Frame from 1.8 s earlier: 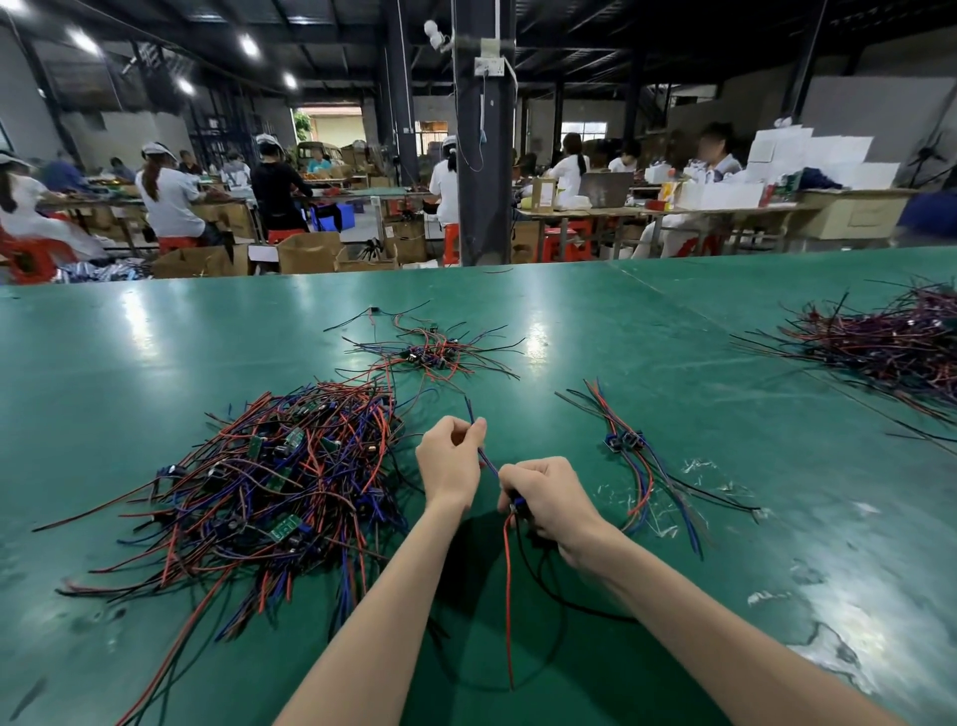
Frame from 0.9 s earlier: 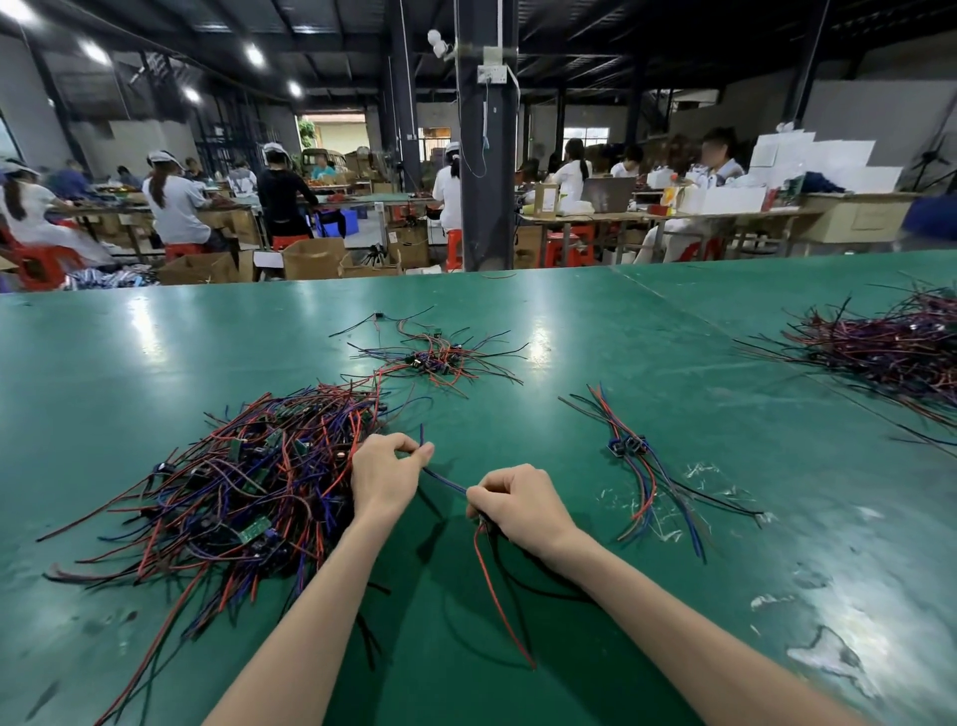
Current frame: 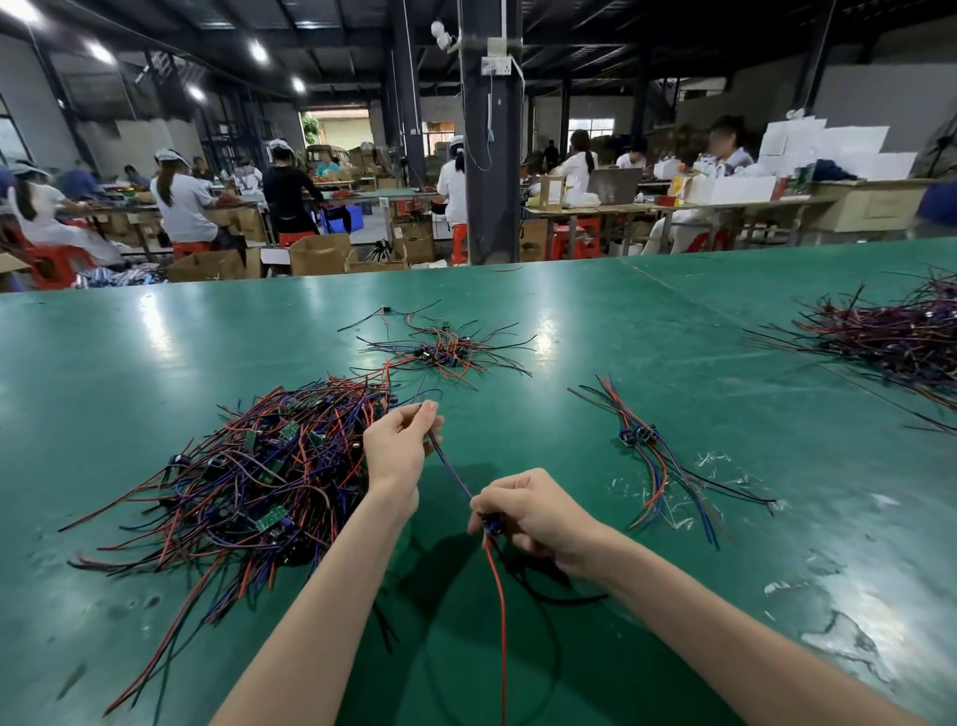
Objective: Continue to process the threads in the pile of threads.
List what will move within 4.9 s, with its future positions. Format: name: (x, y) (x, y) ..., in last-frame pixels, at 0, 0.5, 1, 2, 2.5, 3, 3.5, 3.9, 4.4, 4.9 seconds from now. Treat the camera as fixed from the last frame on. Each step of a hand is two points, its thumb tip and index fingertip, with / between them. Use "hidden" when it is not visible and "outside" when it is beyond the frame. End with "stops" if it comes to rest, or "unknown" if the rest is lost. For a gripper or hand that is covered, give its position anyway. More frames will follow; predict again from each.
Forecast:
small circuit board with red, black and blue wires: (492, 524) (516, 486) (493, 516) (535, 452) (502, 425) (499, 422) (464, 417) (440, 404) (448, 403) (508, 415)
left hand: (430, 404)/(434, 409) (511, 446)/(515, 450) (451, 424)/(447, 430) (528, 458)/(544, 459) (504, 439)/(518, 434) (505, 433)/(517, 431) (469, 427)/(476, 422) (447, 414)/(452, 409) (453, 413)/(457, 408) (512, 429)/(516, 425)
right hand: (476, 506)/(472, 529) (506, 457)/(498, 482) (480, 497)/(476, 520) (529, 428)/(515, 439) (497, 445)/(506, 448) (496, 460)/(494, 473) (479, 498)/(481, 509) (474, 524)/(477, 541) (464, 515)/(486, 555) (501, 455)/(502, 471)

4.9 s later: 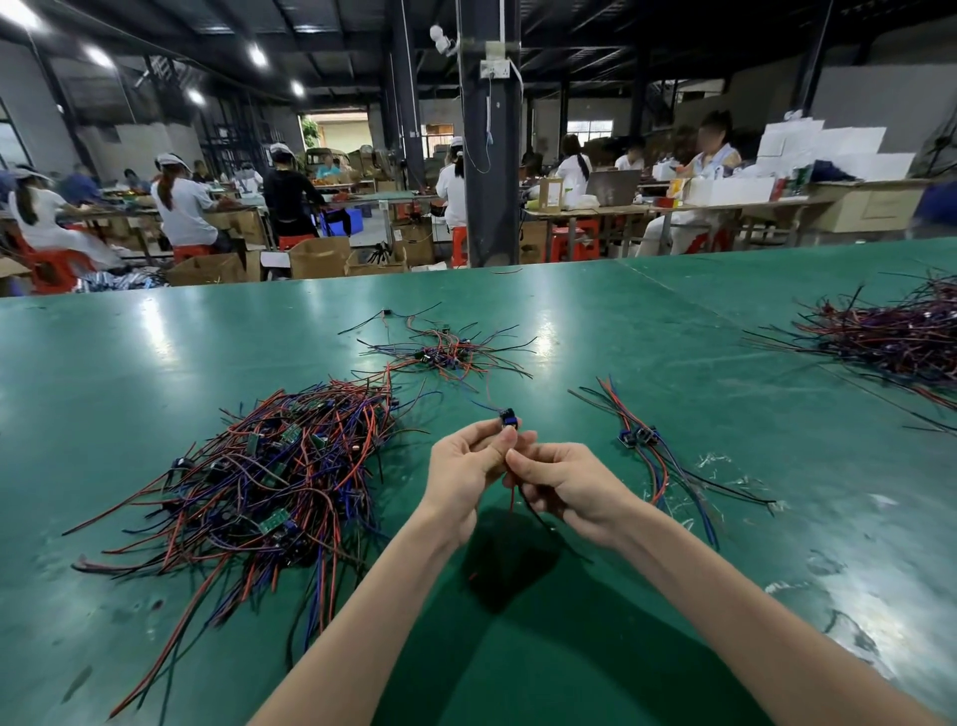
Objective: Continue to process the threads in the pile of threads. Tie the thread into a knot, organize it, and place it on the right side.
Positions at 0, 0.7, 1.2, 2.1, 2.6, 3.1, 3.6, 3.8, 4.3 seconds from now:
small circuit board with red, black and blue wires: (508, 418) (445, 413) (448, 415) (479, 416) (489, 422) (448, 421) (455, 417) (456, 418) (444, 410)
left hand: (513, 431)/(517, 427) (453, 423)/(452, 417) (453, 427)/(454, 420) (488, 428)/(487, 428) (496, 434)/(495, 429) (454, 431)/(452, 426) (459, 429)/(459, 426) (462, 430)/(462, 426) (454, 420)/(451, 415)
right hand: (501, 458)/(502, 473) (472, 525)/(484, 526) (486, 530)/(488, 531) (505, 443)/(495, 501) (497, 491)/(500, 494) (497, 526)/(489, 548) (506, 521)/(497, 529) (512, 523)/(500, 533) (511, 520)/(480, 515)

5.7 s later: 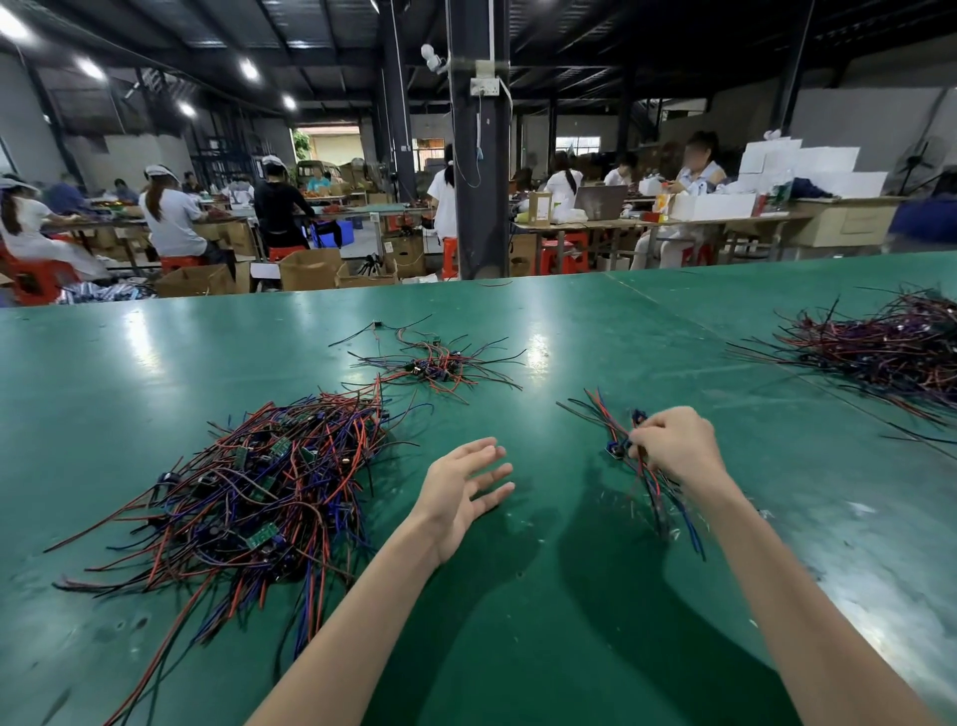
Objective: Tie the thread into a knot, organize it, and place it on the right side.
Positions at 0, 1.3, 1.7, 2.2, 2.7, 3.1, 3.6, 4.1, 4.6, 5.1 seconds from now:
small circuit board with red, black and blue wires: (640, 422) (636, 446) stops
small circuit board with red, black and blue wires: hidden hidden (314, 412) (312, 403) (416, 376) (475, 426) (514, 441) (527, 472) (535, 459) (546, 494)
left hand: (494, 451)/(500, 443) (344, 423)/(352, 426) (318, 389)/(317, 389) (287, 377)/(293, 379) (379, 362)/(390, 360) (456, 413)/(456, 414) (509, 453)/(520, 457) (526, 494)/(527, 508) (530, 470)/(557, 473) (531, 477)/(541, 510)
right hand: (640, 444)/(629, 455) (554, 459)/(554, 465) (535, 480)/(531, 487) (530, 484)/(525, 492) (511, 451)/(500, 442) (528, 441)/(504, 415) (532, 442)/(521, 425) (523, 436)/(525, 438) (539, 418)/(539, 430) (512, 461)/(514, 467)

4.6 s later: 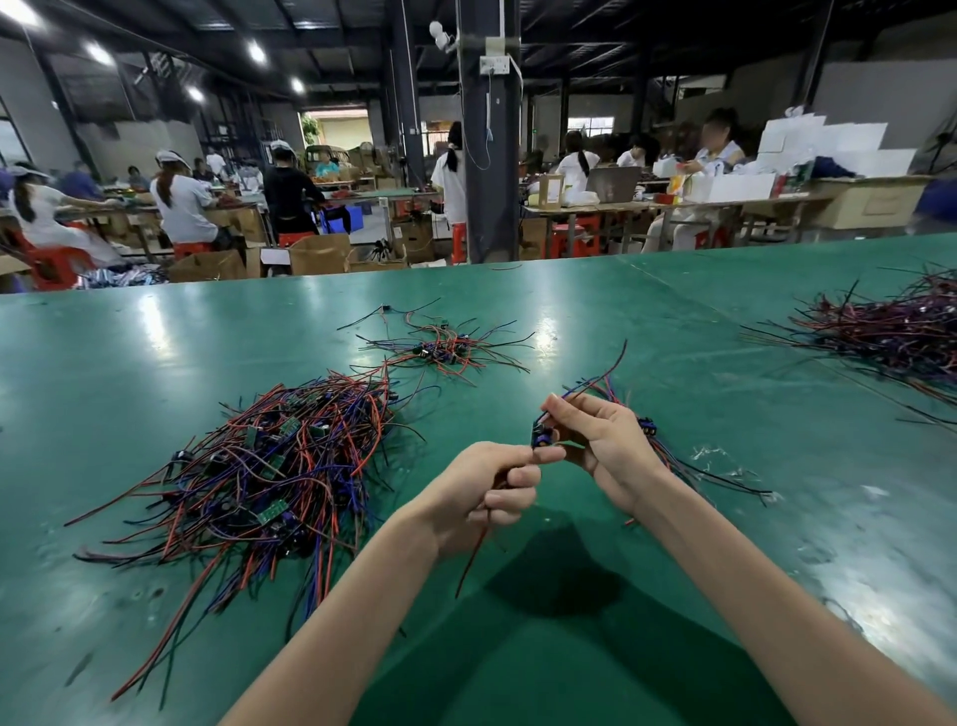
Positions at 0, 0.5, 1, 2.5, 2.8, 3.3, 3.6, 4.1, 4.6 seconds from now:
small circuit board with red, black and blue wires: (541, 439) (552, 473) (540, 499) (514, 565) (520, 509) (522, 500) (519, 505) (509, 515) (515, 512)
left hand: (537, 449)/(563, 452) (538, 457)/(548, 489) (521, 450)/(527, 452) (381, 402)/(378, 410) (412, 374)/(412, 383) (516, 448)/(512, 451) (512, 450)/(500, 453) (453, 414)/(447, 423) (435, 405)/(439, 413)
right hand: (545, 398)/(546, 409) (518, 441)/(521, 447) (503, 473)/(531, 463) (461, 545)/(474, 560) (483, 475)/(490, 496) (497, 470)/(492, 483) (487, 476)/(489, 491) (469, 486)/(480, 504) (472, 487)/(485, 506)

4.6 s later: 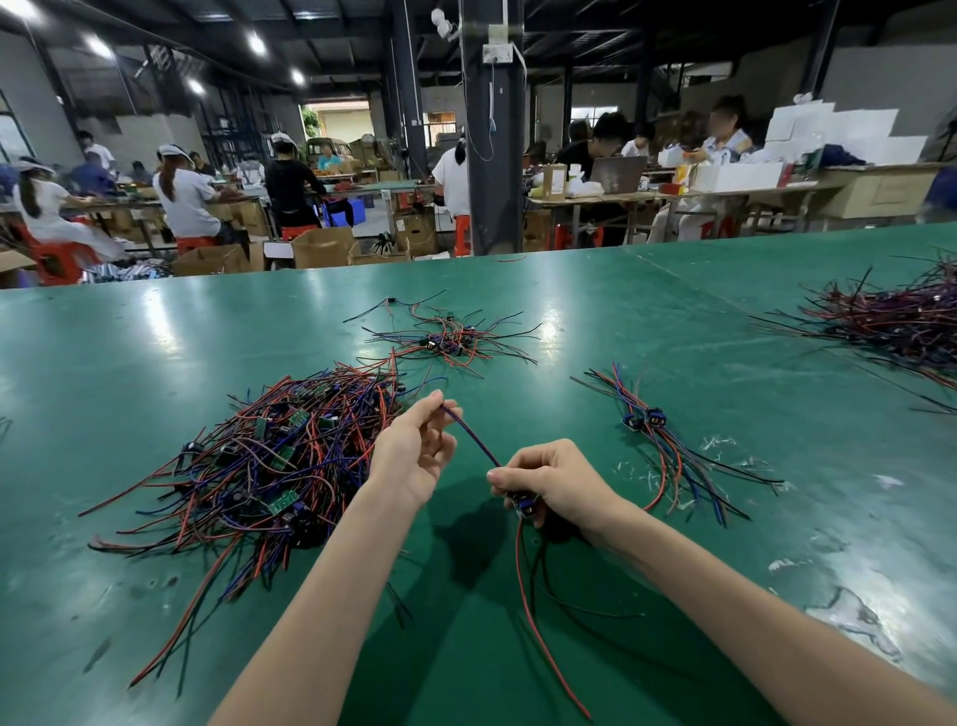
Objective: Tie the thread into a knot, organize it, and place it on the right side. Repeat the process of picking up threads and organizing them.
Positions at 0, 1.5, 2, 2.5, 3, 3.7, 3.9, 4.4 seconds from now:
small circuit board with red, black and blue wires: (525, 501) (534, 473) (552, 457) (551, 459) (499, 414) (499, 417) (495, 417) (491, 415)
left hand: (444, 395)/(448, 403) (496, 412)/(504, 435) (556, 477)/(551, 491) (553, 476)/(557, 494) (509, 431)/(516, 437) (513, 430)/(518, 441) (506, 428)/(514, 438) (504, 427)/(510, 439)
right hand: (481, 477)/(495, 496) (507, 439)/(507, 458) (527, 417)/(527, 439) (527, 418)/(526, 440) (501, 439)/(515, 462) (499, 471)/(489, 494) stops

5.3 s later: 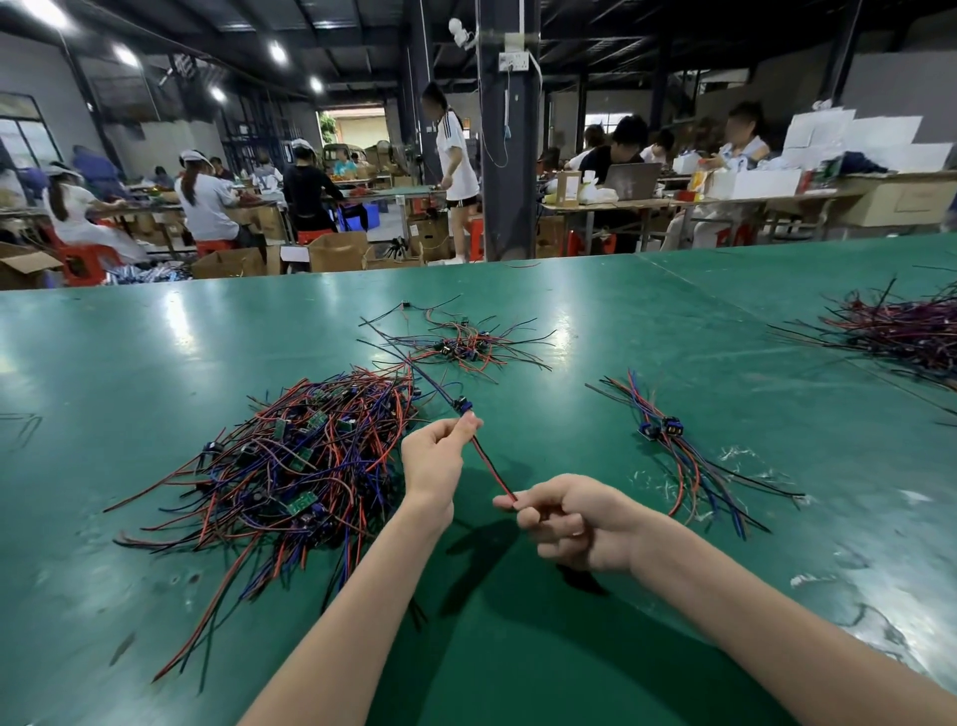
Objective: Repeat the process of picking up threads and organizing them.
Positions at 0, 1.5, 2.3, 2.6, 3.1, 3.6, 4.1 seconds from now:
small circuit board with red, black and blue wires: (462, 406) (441, 382) (521, 417) (534, 433) (526, 431) (509, 422) (478, 410)
left hand: (476, 413)/(482, 425) (454, 393)/(461, 400) (534, 432)/(539, 446) (541, 448)/(546, 460) (536, 446)/(537, 463) (519, 434)/(517, 453) (491, 420)/(495, 432)
right hand: (512, 507)/(497, 507) (504, 501)/(490, 508) (521, 460)/(518, 484) (527, 478)/(520, 498) (523, 483)/(509, 491) (519, 484)/(500, 492) (507, 496)/(488, 510)

